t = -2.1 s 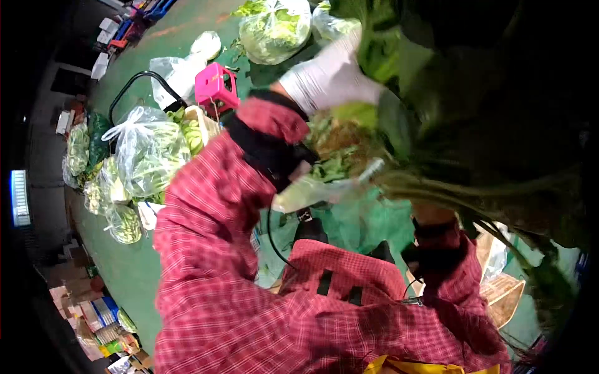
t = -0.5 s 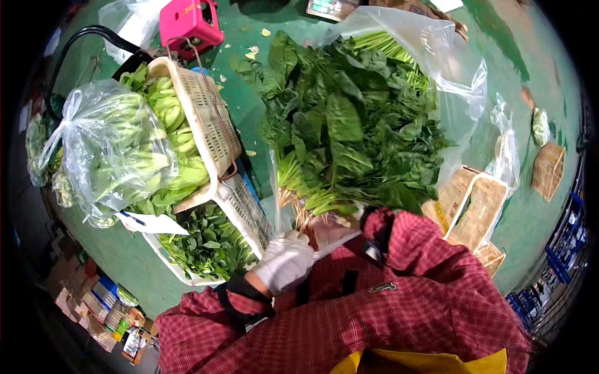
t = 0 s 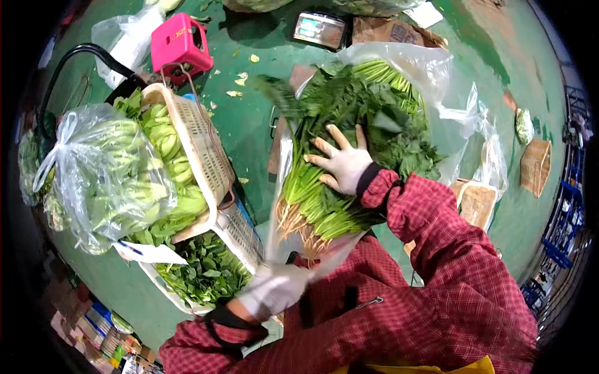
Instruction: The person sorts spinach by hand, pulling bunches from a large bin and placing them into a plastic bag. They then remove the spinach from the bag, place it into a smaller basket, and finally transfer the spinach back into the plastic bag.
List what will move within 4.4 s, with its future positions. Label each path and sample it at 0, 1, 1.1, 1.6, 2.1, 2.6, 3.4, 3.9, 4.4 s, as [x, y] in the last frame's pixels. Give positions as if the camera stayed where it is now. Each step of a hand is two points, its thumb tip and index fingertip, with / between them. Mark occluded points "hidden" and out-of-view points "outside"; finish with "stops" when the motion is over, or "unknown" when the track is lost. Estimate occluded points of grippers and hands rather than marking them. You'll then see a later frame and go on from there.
bunch of spinach: [328, 168] [340, 148] stops
bunch of spinach: hidden hidden hidden hidden [457, 212] [457, 212] [447, 202] stops
large clear plastic bag: [388, 117] [381, 127] [382, 122] [419, 118] stops
left hand: [302, 281]/[301, 278] [318, 274]/[323, 262] [334, 270]/[340, 252] [417, 209]/[424, 163] [490, 238]/[502, 212] [494, 248]/[498, 238] [441, 189]/[432, 186] [445, 189]/[436, 185] [438, 194]/[434, 186]
right hand: [325, 177]/[310, 156] [342, 194]/[324, 171] [381, 199]/[365, 174] [461, 160]/[473, 122] [441, 274]/[440, 252] [474, 265]/[474, 256] [465, 211]/[467, 210] [463, 203]/[461, 207] [464, 202]/[460, 209]

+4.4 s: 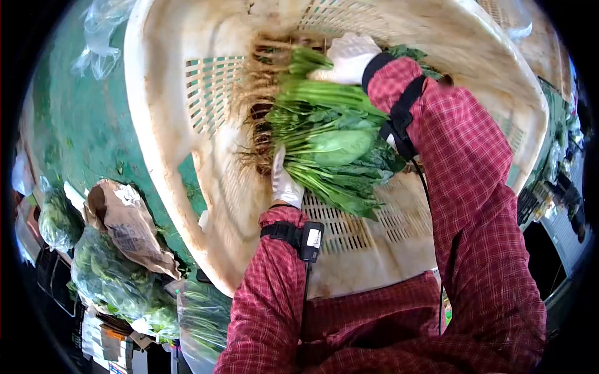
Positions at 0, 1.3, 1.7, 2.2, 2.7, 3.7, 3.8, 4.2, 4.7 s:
bunch of spinach: [323, 136] [442, 325] outside outside outside [235, 360] [235, 358] [236, 355] [224, 359]
large clear plastic bag: [204, 323] [204, 323] [204, 323] [204, 323] [204, 323] [211, 328] [209, 328] [224, 345] [225, 323]
left hand: [296, 159]/[282, 147] outside unknown
right hand: [313, 78]/[343, 63] outside unknown

